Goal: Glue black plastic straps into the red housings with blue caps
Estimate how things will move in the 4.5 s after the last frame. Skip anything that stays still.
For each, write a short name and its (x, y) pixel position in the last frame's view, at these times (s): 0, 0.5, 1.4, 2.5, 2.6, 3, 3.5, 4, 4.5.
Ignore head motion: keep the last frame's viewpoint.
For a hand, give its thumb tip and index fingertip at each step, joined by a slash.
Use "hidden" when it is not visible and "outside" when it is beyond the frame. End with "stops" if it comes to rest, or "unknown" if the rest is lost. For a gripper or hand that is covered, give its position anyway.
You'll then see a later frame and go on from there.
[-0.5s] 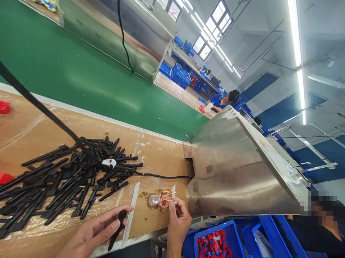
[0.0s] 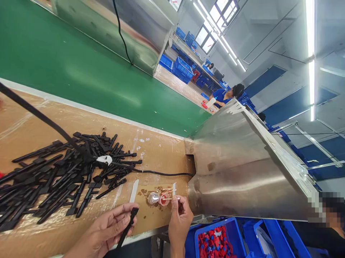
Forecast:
black plastic strap: (127, 227) (140, 231) (140, 227) hidden hidden (138, 231) stops
wooden glue swab: (171, 199) (175, 198) (159, 212) (171, 201) (171, 199) (175, 198) (170, 208) (156, 213) (154, 216)
left hand: (133, 216)/(136, 207) (145, 218)/(145, 215) (146, 214)/(148, 213) unknown
right hand: (174, 198)/(170, 201) (182, 195)/(176, 202) (165, 214)/(157, 216) (178, 202)/(171, 207) (175, 198)/(168, 202) (180, 195)/(175, 203) (178, 203)/(173, 213) (164, 214)/(157, 221) (161, 217)/(153, 219)

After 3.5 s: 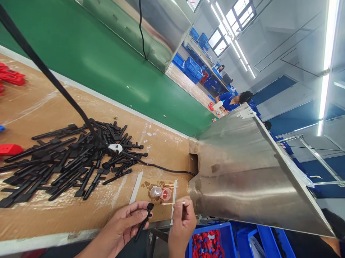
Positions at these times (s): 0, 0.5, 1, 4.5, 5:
black plastic strap: (143, 221) (142, 222) (142, 222) outside (57, 253)
wooden glue swab: (172, 204) (161, 207) (158, 209) (167, 200) (167, 200)
red housing with blue cap: hidden hidden hidden (98, 206) (85, 211)
left hand: (150, 210)/(150, 206) (149, 210)/(151, 205) (148, 211)/(150, 206) outside/(20, 231) (43, 248)/(72, 216)
right hand: (180, 200)/(174, 210) (167, 209)/(159, 214) (164, 212)/(156, 213) (108, 213)/(104, 210) (70, 254)/(76, 255)

